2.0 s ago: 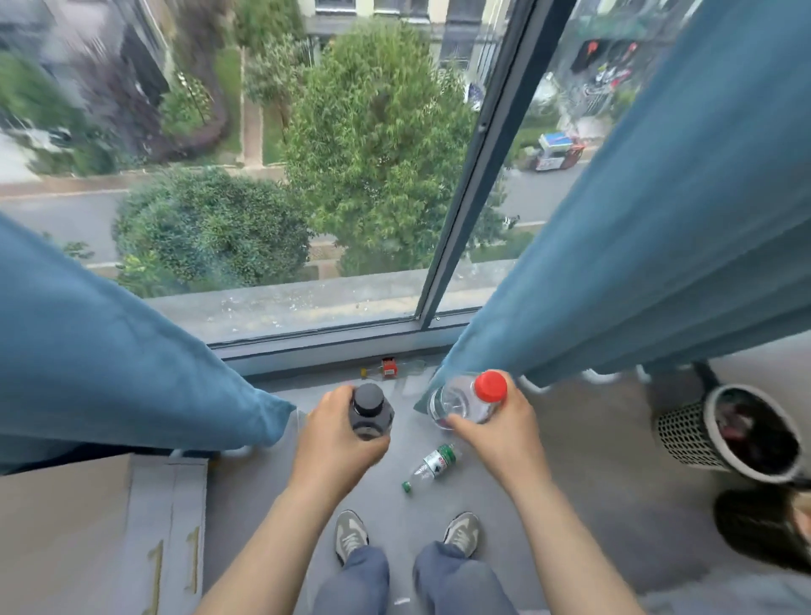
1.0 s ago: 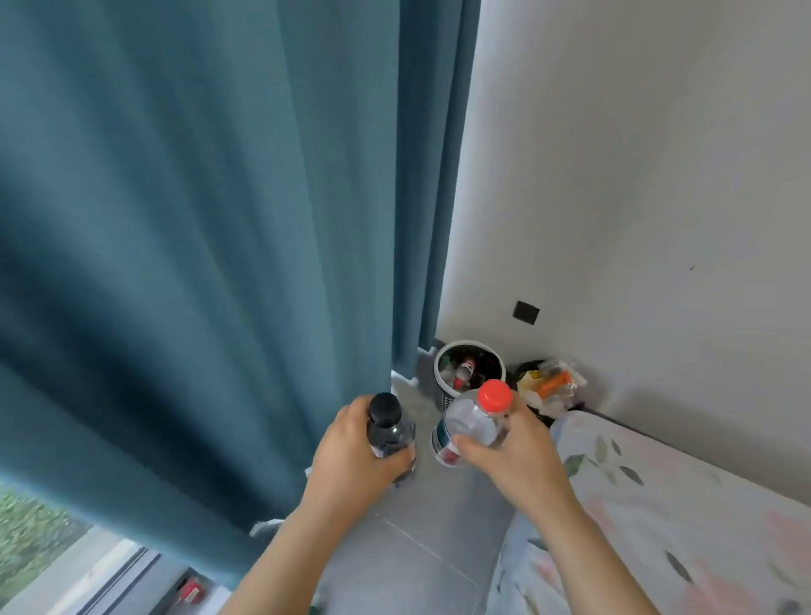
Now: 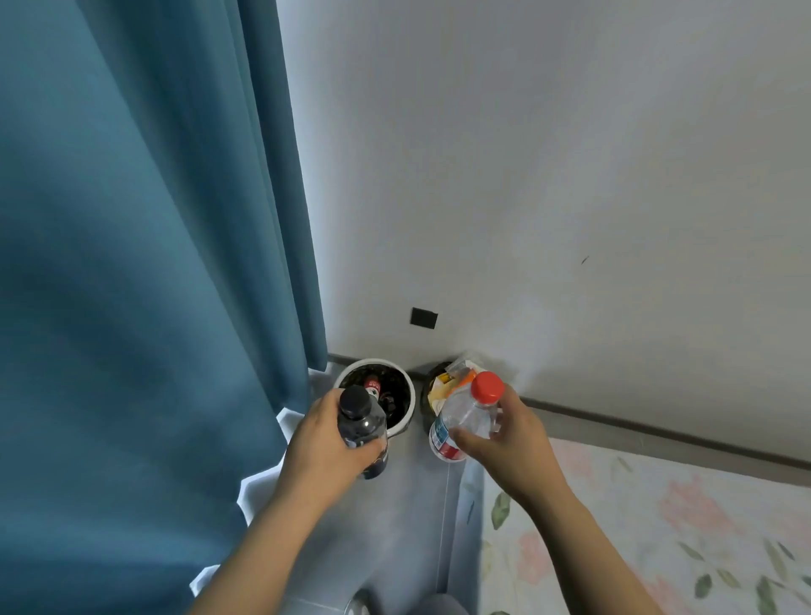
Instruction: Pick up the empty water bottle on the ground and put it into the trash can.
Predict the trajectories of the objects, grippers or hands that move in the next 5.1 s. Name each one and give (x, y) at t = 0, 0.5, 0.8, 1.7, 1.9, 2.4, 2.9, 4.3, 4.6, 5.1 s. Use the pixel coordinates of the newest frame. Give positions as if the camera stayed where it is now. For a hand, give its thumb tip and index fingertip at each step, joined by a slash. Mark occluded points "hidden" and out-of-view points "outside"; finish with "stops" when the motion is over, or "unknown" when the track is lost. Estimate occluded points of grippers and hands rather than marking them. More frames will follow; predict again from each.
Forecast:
dark bottle with black cap: (362, 427) (375, 326) (395, 292) (357, 349) (357, 360) (357, 372) (361, 372) (355, 391) stops
clear bottle with red cap: (464, 418) (452, 317) (457, 274) (408, 326) (402, 345) (391, 382) (386, 397) stops
left hand: (385, 438)/(359, 398) (391, 334)/(375, 307) (411, 294)/(395, 268) (370, 348)/(355, 336) (369, 361)/(355, 348) (365, 373)/(353, 361) (369, 365)/(358, 358) (358, 368)/(350, 362) (350, 352)/(345, 348) (350, 297)/(339, 291)
right hand: (453, 430)/(472, 393) (444, 324)/(453, 302) (449, 280)/(456, 258) (403, 330)/(406, 318) (397, 348)/(401, 337) (387, 383)/(392, 373) (381, 395)/(389, 390) (391, 380)/(394, 373) (392, 354)/(391, 347) (388, 280)/(384, 270)

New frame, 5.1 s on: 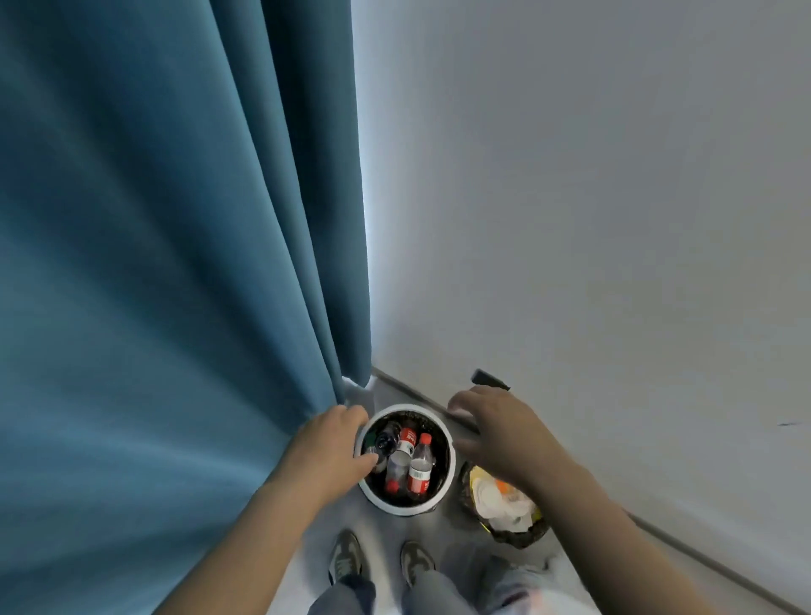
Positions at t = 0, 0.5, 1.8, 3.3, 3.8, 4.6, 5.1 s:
left hand: (378, 444)/(367, 416) (369, 443)/(342, 411) unknown
right hand: (445, 432)/(443, 402) (429, 403)/(395, 366) unknown

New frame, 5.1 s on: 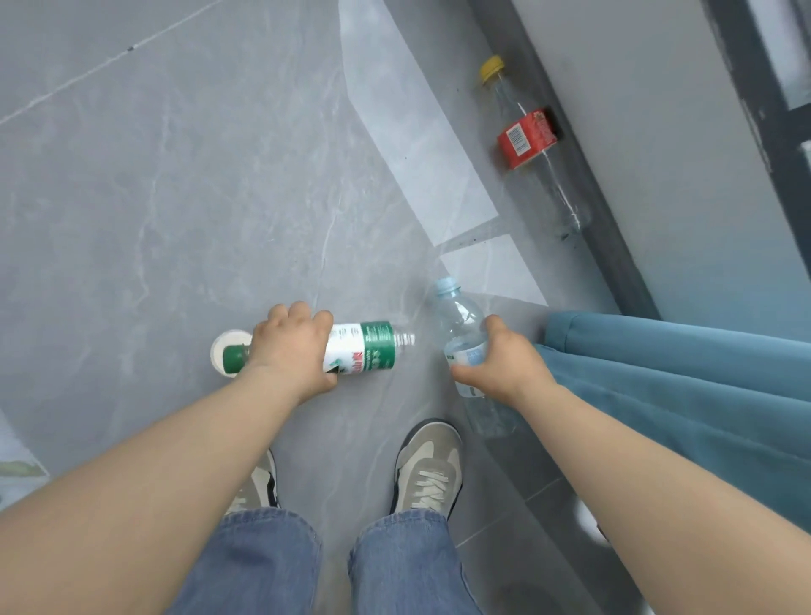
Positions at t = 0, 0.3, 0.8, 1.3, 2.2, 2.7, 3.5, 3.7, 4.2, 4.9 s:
bottle with green cap and green-white label: (327, 350) (320, 333) (202, 303) hidden hidden hidden hidden hidden hidden outside
clear bottle with light blue cap and label: (471, 360) (487, 348) (561, 476) hidden hidden hidden hidden hidden hidden outside
left hand: (332, 370)/(320, 328) (330, 360)/(285, 317) (182, 364)/(20, 304) unknown
right hand: (458, 362)/(480, 337) (468, 353)/(502, 328) (462, 462)/(598, 403) unknown

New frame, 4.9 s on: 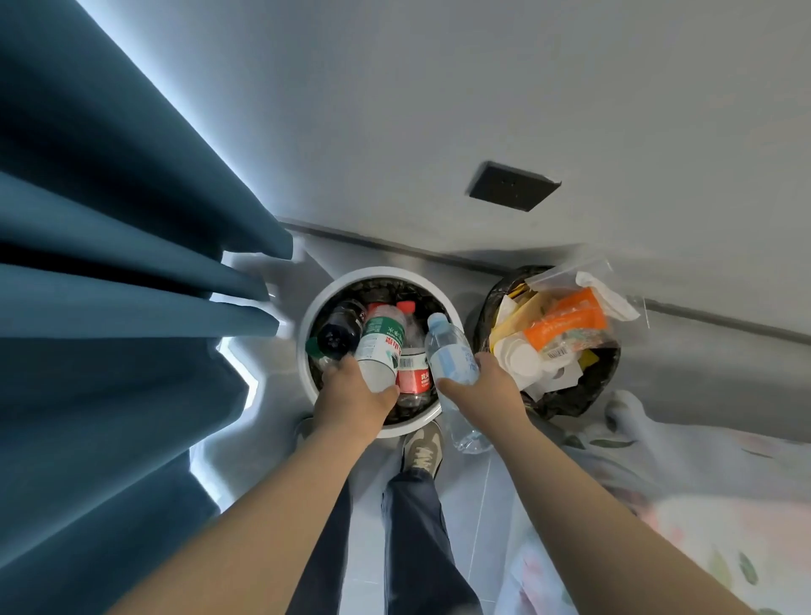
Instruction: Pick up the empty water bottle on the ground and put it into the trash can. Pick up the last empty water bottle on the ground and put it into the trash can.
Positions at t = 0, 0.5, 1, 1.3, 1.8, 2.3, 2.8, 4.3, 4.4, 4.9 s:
clear bottle with light blue cap and label: (455, 377) (442, 362) (444, 363) stops
left hand: (394, 385)/(357, 369) (387, 385)/(352, 363) (373, 391)/(342, 370) (362, 399)/(343, 375) outside/(99, 579) unknown
right hand: (439, 377)/(467, 363) (428, 362)/(456, 344) (430, 370)/(462, 342) (443, 395)/(456, 357) outside/(426, 446) unknown

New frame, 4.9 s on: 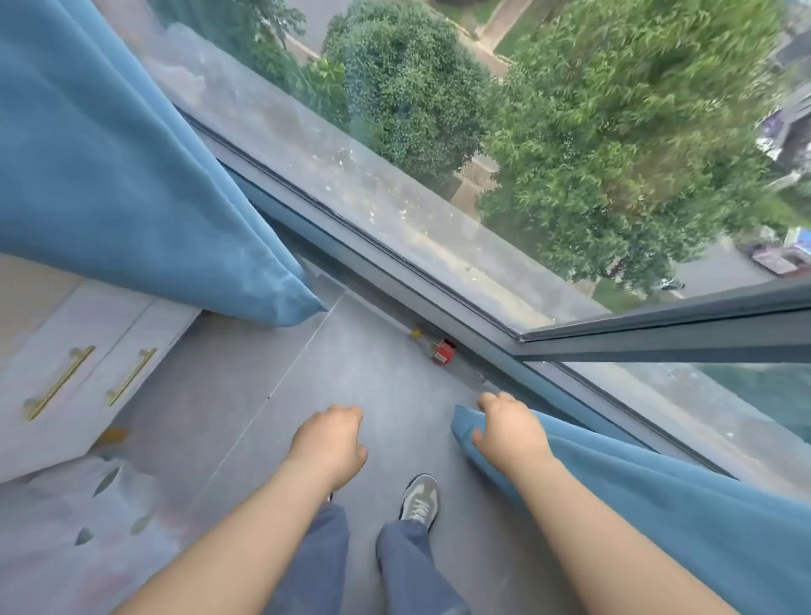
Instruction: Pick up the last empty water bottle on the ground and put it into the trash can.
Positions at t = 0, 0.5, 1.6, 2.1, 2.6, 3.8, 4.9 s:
clear bottle with yellow cap and red label: (445, 353) (445, 353) (434, 368) (434, 398) outside hidden outside
left hand: (357, 442)/(354, 421) (379, 403)/(376, 390) (387, 387)/(383, 376) (360, 405)/(358, 388) outside/(360, 571) outside outside
right hand: (483, 427)/(485, 410) (444, 392)/(455, 376) (437, 391)/(452, 385) (431, 430)/(453, 428) outside unknown

